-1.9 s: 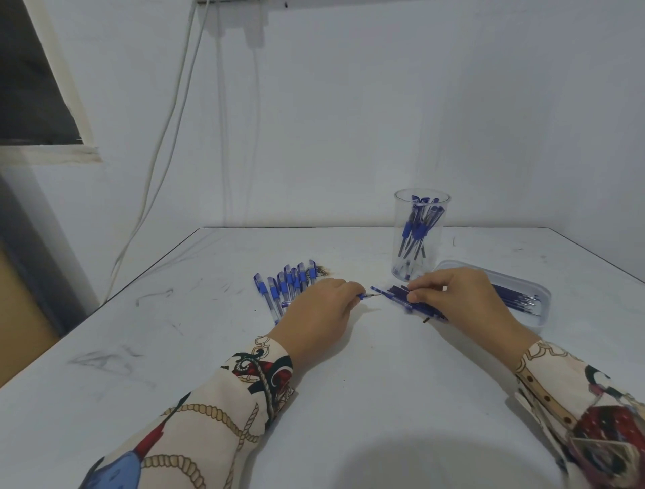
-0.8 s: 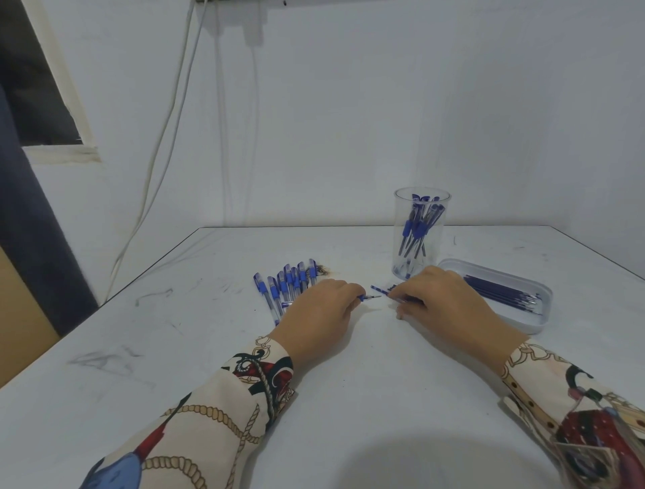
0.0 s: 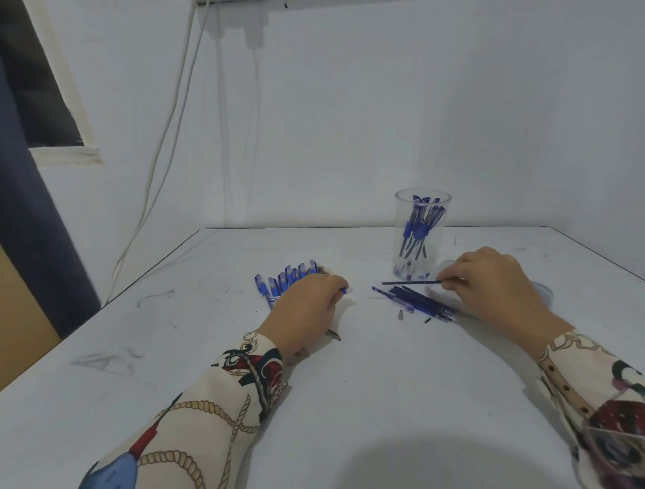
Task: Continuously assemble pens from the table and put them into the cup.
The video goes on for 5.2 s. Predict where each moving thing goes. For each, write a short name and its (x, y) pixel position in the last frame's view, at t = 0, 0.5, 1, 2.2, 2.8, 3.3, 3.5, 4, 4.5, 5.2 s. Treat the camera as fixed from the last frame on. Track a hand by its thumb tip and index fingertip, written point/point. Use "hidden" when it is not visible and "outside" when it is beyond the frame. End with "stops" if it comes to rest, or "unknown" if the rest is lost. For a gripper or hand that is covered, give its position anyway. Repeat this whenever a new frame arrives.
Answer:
clear pen with blue grip: (344, 290) (344, 293) (346, 294) (358, 300) (358, 295) (362, 295) (362, 295) (362, 296) (366, 297) (377, 300)
blue ink refill: (415, 282) (426, 298) (425, 298) (429, 299) hidden hidden hidden hidden hidden hidden
blue ink refill: hidden hidden hidden (483, 296) (423, 283) (404, 287) (403, 287) (403, 288) (389, 293) (385, 298)
left hand: (335, 285)/(346, 283) (335, 286)/(344, 286) (340, 286)/(349, 284) (353, 290)/(363, 285) (349, 291)/(366, 275) (350, 290)/(372, 276) (350, 290)/(372, 277) (353, 290)/(373, 277) (364, 290)/(375, 276) (374, 297)/(379, 288)
right hand: (445, 278)/(436, 277) (435, 294)/(427, 295) (429, 296)/(423, 295) (495, 295)/(492, 299) (436, 289)/(416, 283) (428, 293)/(408, 287) (428, 291)/(407, 287) (427, 292)/(407, 286) (415, 299)/(399, 287) (396, 306)/(395, 299)

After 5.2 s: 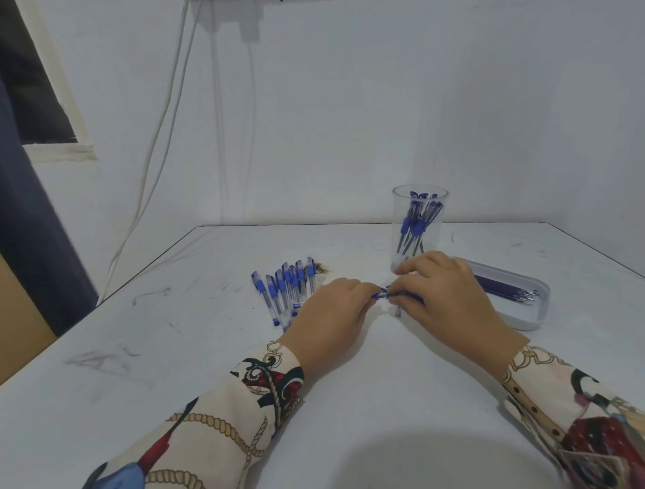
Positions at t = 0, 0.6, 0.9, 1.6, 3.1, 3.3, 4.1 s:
clear pen with blue grip: (374, 296) (362, 292) (364, 290) (371, 291) (376, 293) (376, 293) (360, 290)
small silver pen tip: (397, 312) (396, 313) (394, 284) (383, 289) (384, 291) (383, 291) (370, 289)
left hand: (371, 294)/(376, 284) (357, 285)/(361, 282) (361, 283)/(365, 276) (368, 286)/(373, 278) (371, 291)/(375, 285) (370, 293)/(375, 286) (357, 284)/(360, 276)
right hand: (394, 303)/(392, 295) (393, 300)/(386, 299) (396, 283)/(395, 277) (383, 291)/(385, 285) (387, 277)/(384, 293) (385, 281)/(383, 292) (390, 295)/(388, 295)

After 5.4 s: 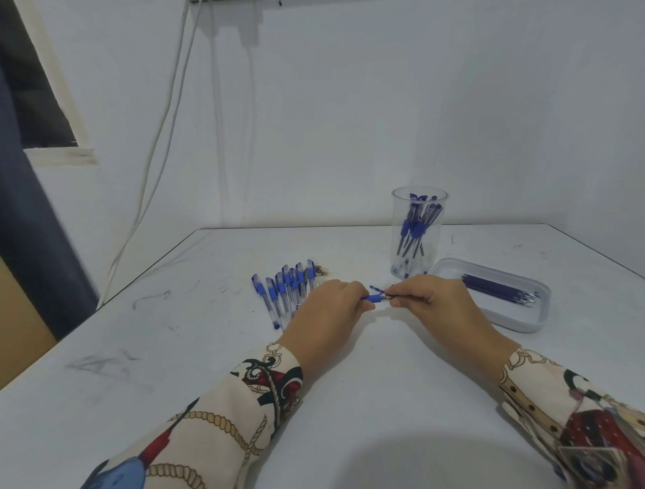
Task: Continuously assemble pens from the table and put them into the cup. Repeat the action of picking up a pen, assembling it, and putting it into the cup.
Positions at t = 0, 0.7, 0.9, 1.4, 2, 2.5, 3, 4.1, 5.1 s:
clear pen with blue grip: (371, 298) (370, 284) (401, 233) (431, 187) hidden hidden hidden hidden hidden
clear pen with blue grip: (311, 275) (311, 275) (311, 275) (311, 275) (311, 275) (311, 275) (325, 263) (376, 301) (351, 297)
clear pen cap with blue clip: (389, 296) (387, 279) (431, 228) (449, 166) hidden hidden hidden hidden hidden
clear pen cap with blue clip: (310, 263) (310, 263) (310, 263) (310, 263) (310, 263) (316, 261) (322, 260) (389, 302) (415, 306)
left hand: (373, 293)/(365, 288) (372, 285)/(362, 281) (367, 266)/(347, 229) (424, 240)/(389, 212) (396, 235)/(374, 211) (310, 265)/(299, 272) (316, 271)/(310, 275) (388, 301)/(383, 297) (352, 289)/(357, 293)
right hand: (393, 301)/(384, 289) (397, 279)/(393, 271) (440, 227)/(443, 218) (457, 158)/(457, 148) (410, 183)/(408, 175) (395, 304)/(385, 301) (397, 306)/(389, 303) (389, 304)/(378, 297) (411, 301)/(404, 297)

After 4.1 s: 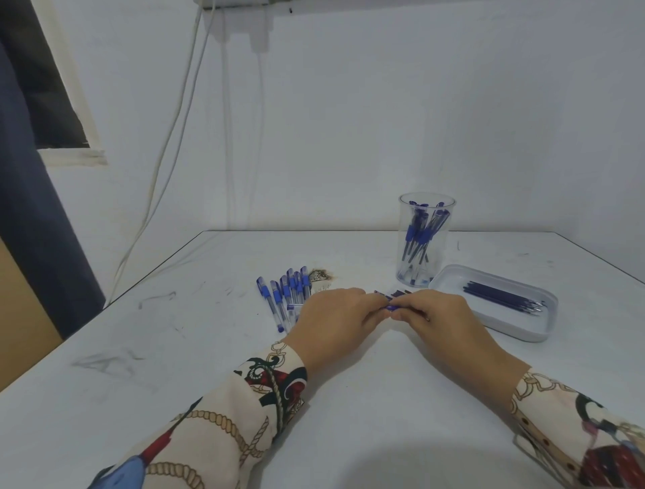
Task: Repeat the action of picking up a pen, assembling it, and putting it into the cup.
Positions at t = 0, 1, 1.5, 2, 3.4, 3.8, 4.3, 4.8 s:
clear pen with blue grip: (383, 307) (358, 302) (371, 309) (376, 309) (373, 306) (374, 305) (361, 298) (361, 299)
clear pen cap with blue clip: (394, 308) (420, 313) hidden hidden hidden hidden hidden hidden
small silver pen tip: hidden (371, 303) (385, 312) (387, 310) (393, 309) (395, 308) (399, 312) hidden
blue ink refill: hidden hidden hidden hidden (386, 308) (387, 307) (374, 299) (376, 300)
left hand: (393, 307)/(388, 303) (358, 294)/(362, 297) (377, 304)/(375, 298) (380, 303)/(375, 301) (379, 300)/(376, 299) (378, 301)/(376, 299) (364, 293)/(363, 296) (365, 294)/(363, 295)
right hand: (394, 309)/(383, 303) (416, 307)/(409, 303) (385, 319)/(381, 311) (389, 303)/(384, 303) (393, 311)/(388, 302) (393, 311)/(391, 296) (406, 311)/(391, 308) (398, 311)/(380, 295)

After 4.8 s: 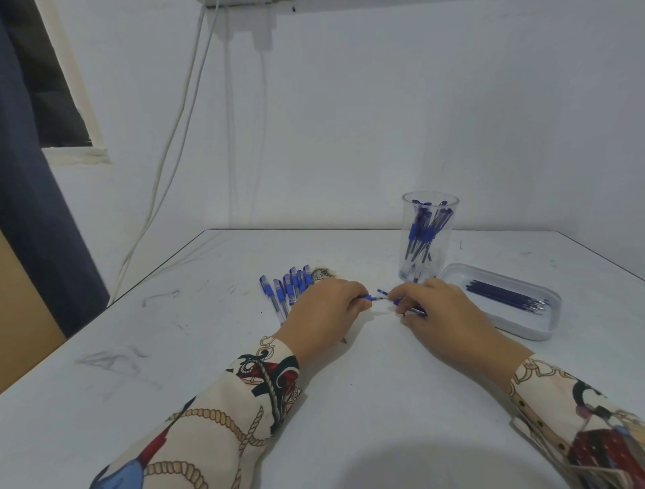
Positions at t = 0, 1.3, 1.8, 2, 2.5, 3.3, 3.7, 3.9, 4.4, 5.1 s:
clear pen with blue grip: (366, 297) (347, 290) (351, 293) (352, 295) (353, 295) (357, 298) (358, 298) (358, 298) (362, 290) (364, 291)
blue ink refill: (380, 298) (420, 285) (432, 301) (432, 301) (434, 301) hidden hidden hidden hidden hidden
blue ink refill: hidden hidden hidden hidden hidden (494, 294) (491, 299) (491, 297) (422, 286) (421, 288)
left hand: (369, 293)/(367, 294) (348, 283)/(346, 297) (351, 289)/(351, 295) (353, 290)/(352, 294) (354, 289)/(354, 291) (359, 291)/(360, 294) (360, 291)/(360, 294) (360, 292)/(359, 296) (360, 287)/(370, 277) (362, 288)/(372, 278)
right hand: (402, 309)/(383, 294) (447, 284)/(441, 281) (443, 298)/(435, 299) (443, 296)/(432, 297) (449, 287)/(440, 291) (507, 296)/(502, 297) (504, 296)/(501, 296) (508, 291)/(502, 298) (444, 294)/(426, 285) (440, 296)/(424, 286)

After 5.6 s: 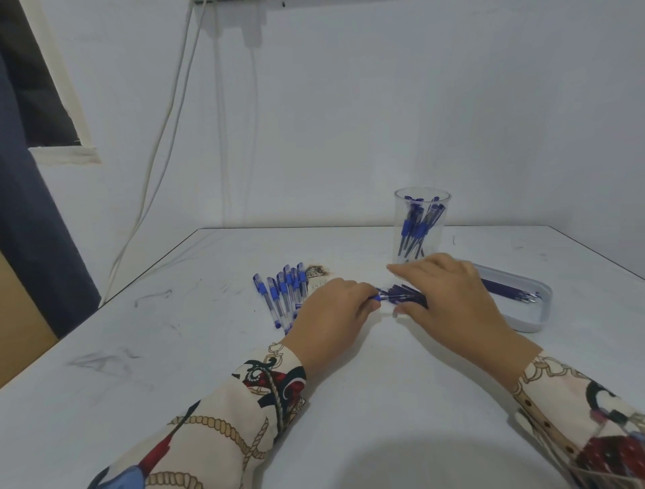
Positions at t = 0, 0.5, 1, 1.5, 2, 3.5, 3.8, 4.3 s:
clear pen with blue grip: (374, 297) (368, 293) (360, 289) (371, 292) (376, 292) (375, 291) (365, 291) (362, 295)
small silver pen tip: (395, 313) (395, 313) (394, 284) (384, 291) (388, 292) (386, 292) (376, 291) (374, 294)
blue ink refill: (384, 296) (378, 293) (370, 289) hidden hidden hidden hidden hidden
left hand: (378, 296)/(375, 291) (371, 289)/(368, 287) (363, 284)/(362, 281) (373, 287)/(372, 283) (380, 289)/(376, 283) (378, 290)/(375, 284) (368, 286)/(368, 280) (366, 288)/(365, 283)
right hand: (399, 309)/(391, 273) (401, 297)/(391, 274) (398, 284)/(393, 281) (385, 292)/(385, 286) (391, 272)/(386, 302) (396, 274)/(393, 291) (426, 290)/(418, 291) (399, 304)/(395, 301)

